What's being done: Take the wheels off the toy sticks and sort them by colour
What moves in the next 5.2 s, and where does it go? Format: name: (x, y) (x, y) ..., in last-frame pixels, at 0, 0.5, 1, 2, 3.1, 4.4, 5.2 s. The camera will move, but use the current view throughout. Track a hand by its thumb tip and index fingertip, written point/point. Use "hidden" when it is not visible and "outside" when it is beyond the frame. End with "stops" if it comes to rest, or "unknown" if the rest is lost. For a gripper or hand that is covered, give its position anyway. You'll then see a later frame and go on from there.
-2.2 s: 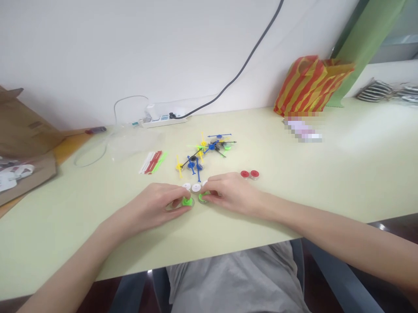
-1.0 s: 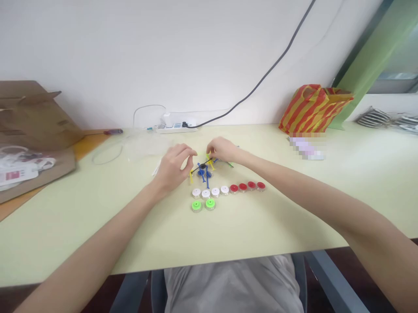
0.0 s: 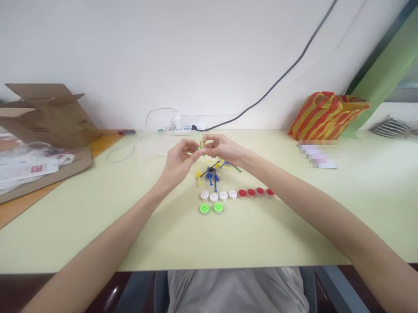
green toy wheel: (201, 149) (201, 153) (203, 154) (167, 138) (175, 140) (168, 139) (228, 174)
green toy stick: (202, 143) (202, 150) (205, 152) (185, 157) (182, 169) (183, 169) (186, 167)
left hand: (206, 152)/(199, 149) (207, 159)/(202, 154) (208, 160)/(204, 155) (175, 139)/(169, 138) (180, 142)/(174, 142) (176, 141)/(170, 139) (230, 183)/(226, 168)
right hand: (201, 155)/(205, 149) (201, 160)/(205, 154) (203, 158)/(208, 153) (185, 161)/(188, 161) (195, 166)/(192, 167) (188, 157)/(185, 159) (228, 178)/(230, 176)

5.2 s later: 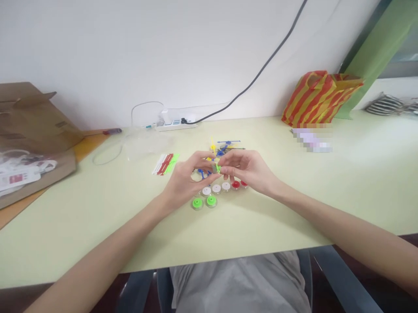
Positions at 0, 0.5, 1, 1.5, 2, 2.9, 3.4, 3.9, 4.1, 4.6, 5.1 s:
green toy wheel: (217, 168) (223, 197) (224, 202) (221, 200) stops
green toy wheel: hidden (236, 154) (236, 154) (236, 154) (236, 154) (236, 154) (236, 154) (237, 153) (242, 145) (246, 134) (216, 162)
green toy stick: hidden hidden hidden hidden hidden hidden (237, 151) (237, 151) (242, 142) (245, 131) (216, 163)
left hand: (220, 176)/(215, 161) (201, 179)/(185, 183) (198, 209)/(185, 205) (194, 208)/(184, 205) (198, 190)/(179, 191) (208, 206)/(204, 204) (204, 174)/(195, 181) (206, 174)/(197, 182) (205, 171)/(200, 177) (205, 164)/(211, 163) (217, 166)/(221, 162)
right hand: (217, 172)/(220, 169) (230, 192)/(225, 201) (228, 200)/(223, 206) (223, 198)/(221, 203) (224, 192)/(220, 198) (225, 197)/(222, 202) (246, 152)/(237, 154) (240, 151)/(237, 154) (244, 144)/(241, 147) (245, 136)/(245, 139) (217, 160)/(216, 160)

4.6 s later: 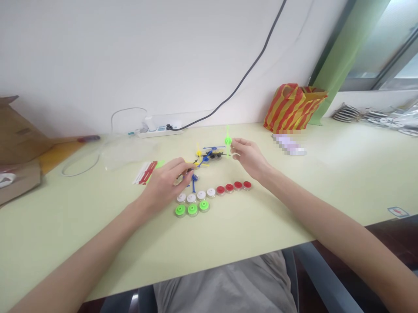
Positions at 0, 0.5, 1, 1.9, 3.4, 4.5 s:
green toy wheel: (228, 142) (196, 170) (191, 173) (144, 148) (128, 148) (128, 148)
green toy stick: (228, 138) (200, 170) (197, 173) (185, 154) (178, 166) (168, 162)
left hand: (190, 171)/(196, 171) (201, 173)/(205, 169) (202, 180)/(203, 181) (155, 150)/(155, 146) (140, 148)/(138, 147) (139, 149)/(138, 148)
right hand: (229, 142)/(229, 145) (199, 167)/(201, 167) (200, 176)/(200, 179) (183, 157)/(187, 160) (178, 164)/(174, 162) (179, 161)/(175, 165)

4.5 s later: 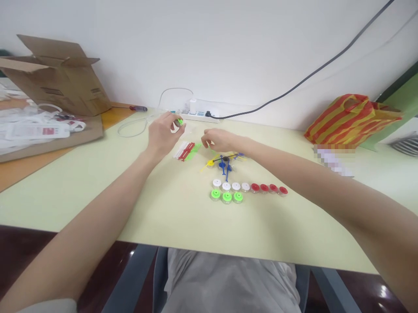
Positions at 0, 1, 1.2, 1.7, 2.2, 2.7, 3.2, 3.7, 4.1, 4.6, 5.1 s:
green toy wheel: (180, 122) (180, 122) (181, 122) (205, 141) (242, 169) (248, 167) (252, 199) (248, 195) stops
green toy stick: (203, 144) (195, 153) (194, 153) (197, 151) (202, 147) stops
left hand: (184, 125)/(183, 124) (184, 125)/(184, 125) (184, 125)/(184, 125) (219, 148)/(223, 126) (244, 180)/(256, 159) (243, 180)/(259, 155) (224, 151)/(239, 138) (222, 152)/(234, 138) (222, 151)/(234, 137) (217, 154)/(226, 156) (210, 162)/(213, 170)
right hand: (213, 146)/(207, 149) (201, 151)/(198, 152) (199, 150)/(197, 150) (216, 141)/(217, 142) (245, 170)/(244, 169) (252, 167)/(250, 168) (256, 196)/(252, 206) (253, 193)/(244, 199) (263, 162)/(257, 167) (263, 156)/(251, 150) (266, 154)/(258, 151)

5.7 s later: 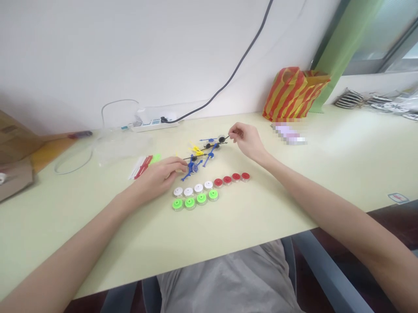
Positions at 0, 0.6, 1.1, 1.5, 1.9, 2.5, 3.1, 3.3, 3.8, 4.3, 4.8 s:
black toy wheel: (221, 139) (227, 127) (192, 160) (190, 166) (179, 162) (185, 165) (185, 174) (187, 172) (163, 151) (115, 135) (118, 139)
black toy stick: (223, 139) (228, 129) (198, 158) (199, 171) (195, 159) (197, 161) (199, 167) (200, 168) (207, 155) (158, 159) (167, 167)
blue stick with wheel: (211, 156) (225, 153) stops
left hand: (176, 172)/(187, 176) (177, 171)/(187, 175) (186, 164)/(191, 146) (198, 171)/(201, 161) (196, 167)/(193, 157) (200, 172)/(196, 161) (203, 179)/(200, 167) (204, 178)/(202, 170) (178, 154)/(172, 149) (131, 136)/(123, 135) (135, 139)/(128, 136)
right hand: (233, 136)/(229, 137) (238, 125)/(231, 132) (206, 150)/(206, 151) (198, 158)/(200, 150) (192, 166)/(199, 158) (196, 167)/(201, 164) (197, 172)/(204, 169) (192, 172)/(204, 169) (201, 156)/(208, 158) (159, 158)/(159, 161) (166, 168)/(164, 165)

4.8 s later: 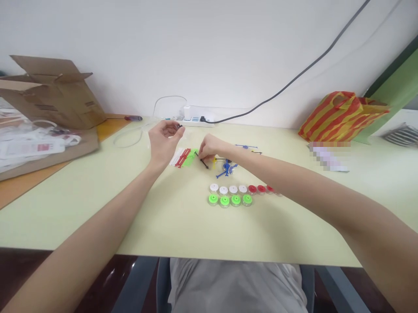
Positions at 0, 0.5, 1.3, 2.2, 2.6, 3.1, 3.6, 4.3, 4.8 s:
black toy wheel: (180, 126) (179, 125) (181, 126) (231, 158) (252, 177) (261, 201) (259, 197) stops
black toy stick: (202, 160) (205, 160) (195, 159) (204, 156) (212, 153) (212, 153) (212, 153) hidden hidden
left hand: (186, 129)/(180, 126) (186, 129)/(181, 125) (188, 128)/(181, 125) (237, 167)/(232, 152) (231, 168)/(237, 149) (215, 156)/(225, 142) (214, 157)/(225, 145) (213, 157)/(224, 145) (215, 158)/(225, 157)
right hand: (200, 161)/(200, 158) (208, 159)/(204, 160) (197, 157)/(194, 154) (233, 160)/(233, 159) (257, 181)/(255, 184) (269, 198)/(277, 203) (266, 195)/(269, 202) (260, 161)/(253, 163) (266, 154)/(255, 151)

